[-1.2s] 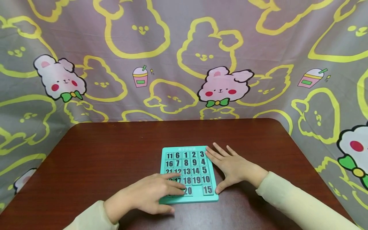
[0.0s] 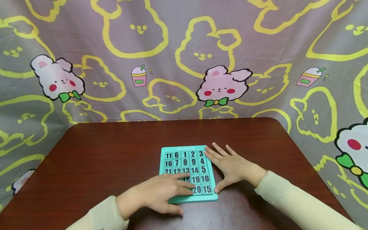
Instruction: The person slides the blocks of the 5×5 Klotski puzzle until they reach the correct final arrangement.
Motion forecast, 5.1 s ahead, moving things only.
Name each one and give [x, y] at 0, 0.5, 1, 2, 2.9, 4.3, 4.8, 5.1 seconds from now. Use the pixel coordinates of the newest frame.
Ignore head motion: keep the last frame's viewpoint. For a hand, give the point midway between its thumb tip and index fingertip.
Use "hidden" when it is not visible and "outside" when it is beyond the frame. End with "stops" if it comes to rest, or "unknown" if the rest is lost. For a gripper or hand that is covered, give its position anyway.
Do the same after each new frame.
number 24 tile: [177, 192] [177, 192] [177, 191] [187, 190] stops
number 23 tile: hidden hidden hidden hidden [166, 192] [174, 191] stops
left hand: [190, 204] [178, 200] [170, 204] [182, 204] [165, 200] [169, 202] [173, 202] [170, 198]

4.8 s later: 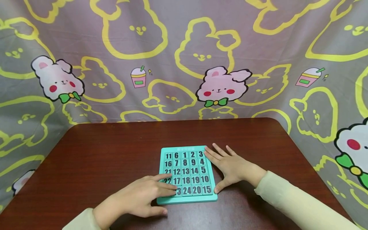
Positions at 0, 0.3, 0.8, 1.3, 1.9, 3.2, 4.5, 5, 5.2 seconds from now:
number 22 tile: [167, 181] [167, 181] [167, 182] [167, 184] [167, 190] stops
number 21 tile: [168, 172] [168, 172] [168, 172] [168, 172] [168, 172] [168, 172] [167, 178] [167, 182] [168, 182]
left hand: [172, 202] [170, 199] [164, 190] [163, 195] [163, 200] [163, 187] [164, 191] stops

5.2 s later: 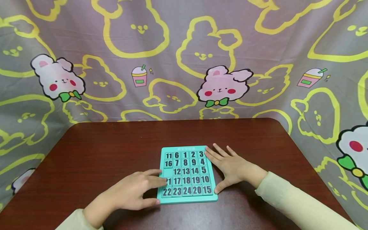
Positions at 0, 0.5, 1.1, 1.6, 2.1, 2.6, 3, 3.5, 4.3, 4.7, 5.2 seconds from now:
number 16 tile: [168, 164] [168, 164] [169, 164] [168, 165] [168, 170] stops
left hand: [164, 193] [165, 182] [168, 174] [167, 175] [167, 180] [166, 185] [166, 178] [167, 167] [169, 167] [169, 170] [168, 174]

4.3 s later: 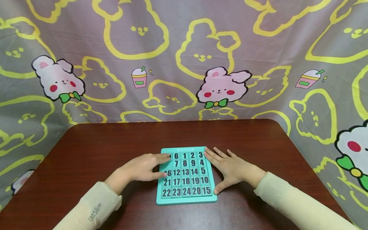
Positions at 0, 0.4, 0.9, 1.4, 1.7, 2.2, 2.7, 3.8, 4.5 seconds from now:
number 6 tile: [177, 156] [177, 156] [177, 156] [177, 156] [177, 156] [176, 156] [175, 156] [169, 157] hidden
left hand: [168, 168] [168, 171] [168, 175] [168, 174] [171, 170] [180, 166] [177, 167] [170, 166] [184, 159]

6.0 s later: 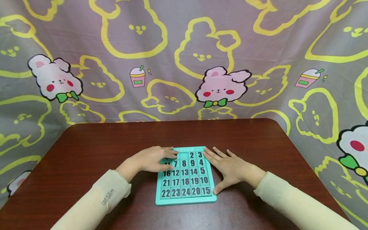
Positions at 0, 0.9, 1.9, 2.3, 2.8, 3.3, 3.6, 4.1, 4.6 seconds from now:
number 2 tile: [192, 155] [192, 155] [188, 155] [184, 156] stops
left hand: [176, 163] [185, 162] [187, 164] [182, 165] [184, 163] [195, 164] [197, 164] [196, 164] [190, 164]

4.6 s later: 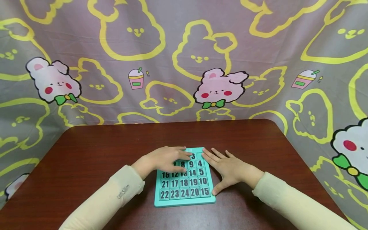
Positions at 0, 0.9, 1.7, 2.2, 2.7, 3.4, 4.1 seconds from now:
number 4 tile: [200, 164] [200, 164] [200, 162] [199, 158] stops
left hand: [189, 165] [191, 169] [196, 173] [195, 168] [196, 166] [199, 179] [199, 178]

